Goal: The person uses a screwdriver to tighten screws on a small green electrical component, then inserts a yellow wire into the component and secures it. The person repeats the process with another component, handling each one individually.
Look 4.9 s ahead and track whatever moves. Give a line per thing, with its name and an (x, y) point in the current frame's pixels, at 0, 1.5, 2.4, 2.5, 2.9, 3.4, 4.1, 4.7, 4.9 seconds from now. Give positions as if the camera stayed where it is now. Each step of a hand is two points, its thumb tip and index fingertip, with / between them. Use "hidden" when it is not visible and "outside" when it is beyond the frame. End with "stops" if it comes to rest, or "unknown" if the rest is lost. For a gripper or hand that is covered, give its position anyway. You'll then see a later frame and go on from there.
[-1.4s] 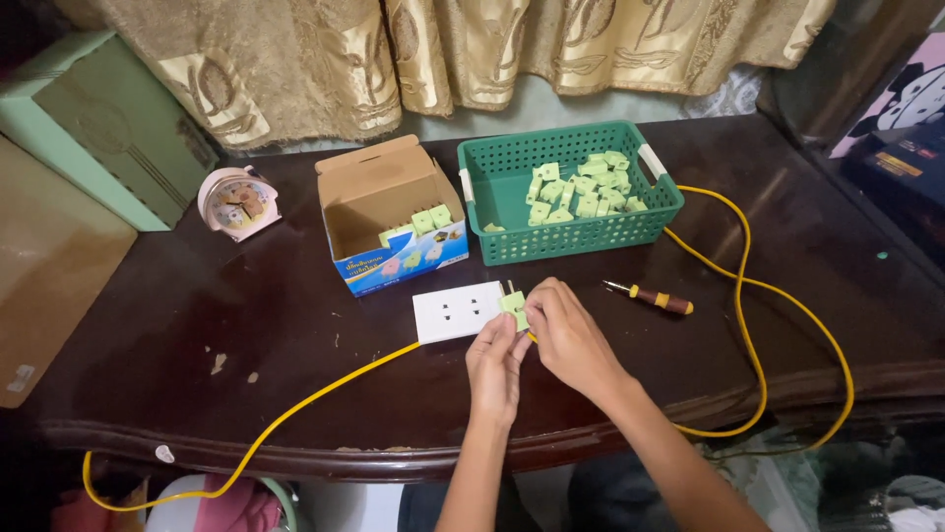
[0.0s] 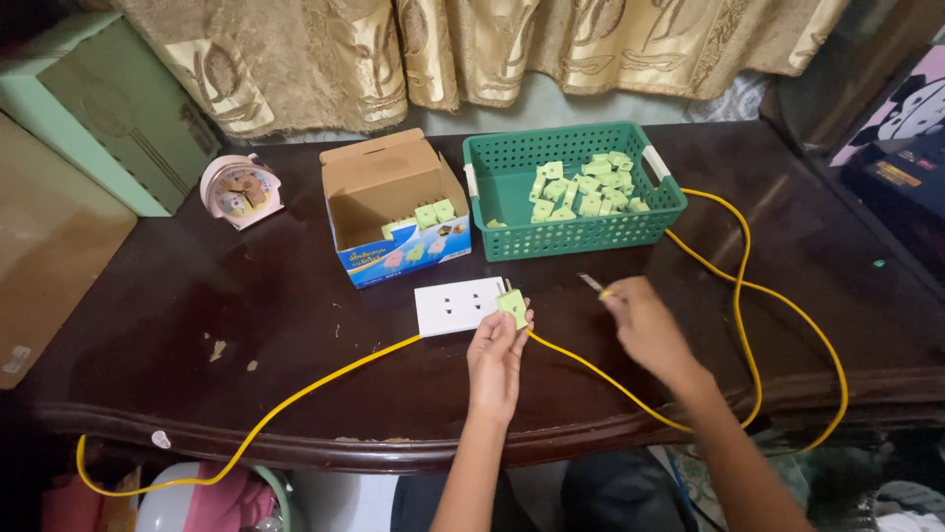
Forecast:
small light green plug: (512, 307) (518, 321) stops
maroon and yellow screwdriver: (613, 300) (556, 326) (562, 329) (562, 335) (565, 331) (563, 340) (561, 339) (556, 348) (555, 347)
left hand: (507, 316)/(514, 307) (519, 336)/(516, 327) stops
right hand: (609, 298)/(611, 293) (544, 317)/(568, 331) (540, 334)/(552, 321) (541, 356)/(556, 317) (546, 328)/(563, 336) (547, 353)/(566, 333) (545, 352)/(567, 338) (541, 342)/(554, 354) (542, 349)/(562, 351)

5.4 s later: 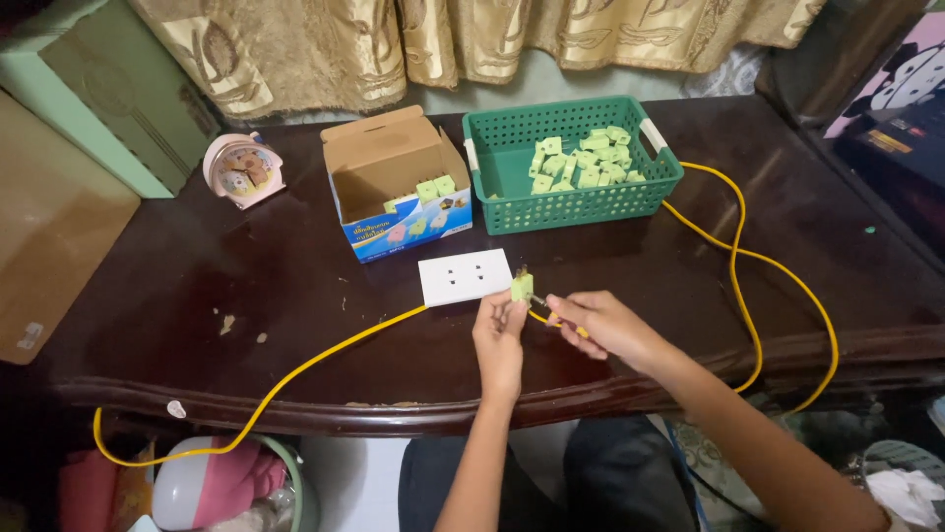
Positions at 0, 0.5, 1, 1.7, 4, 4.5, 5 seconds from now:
small light green plug: (521, 287) (507, 287) (503, 271) (487, 254) stops
maroon and yellow screwdriver: (564, 319) (614, 270) (620, 275) stops
long yellow cable: (734, 275) (735, 276) (734, 277) (695, 262) stops
left hand: (519, 302)/(517, 291) (510, 291)/(502, 272) (507, 286)/(487, 262) (493, 297)/(431, 256) unknown
right hand: (550, 295)/(556, 323) (593, 268)/(602, 260) (519, 271)/(502, 261) (475, 265)/(497, 268) (467, 294)/(496, 253) (467, 283)/(498, 251) (467, 286)/(490, 251)

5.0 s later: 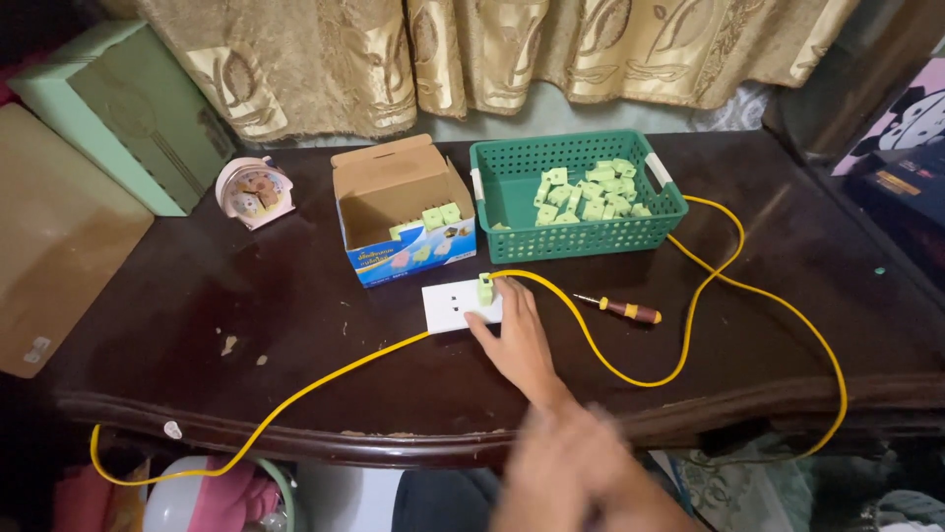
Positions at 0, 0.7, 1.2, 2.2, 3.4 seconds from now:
left hand: (595, 470)/(578, 399) (493, 325)/(434, 281) (494, 318)/(404, 283) (489, 323)/(431, 286) (488, 321)/(432, 286)
right hand: (470, 316)/(493, 281) (498, 304)/(506, 282) (491, 306)/(500, 281) (474, 305)/(488, 284) (477, 301)/(486, 281)

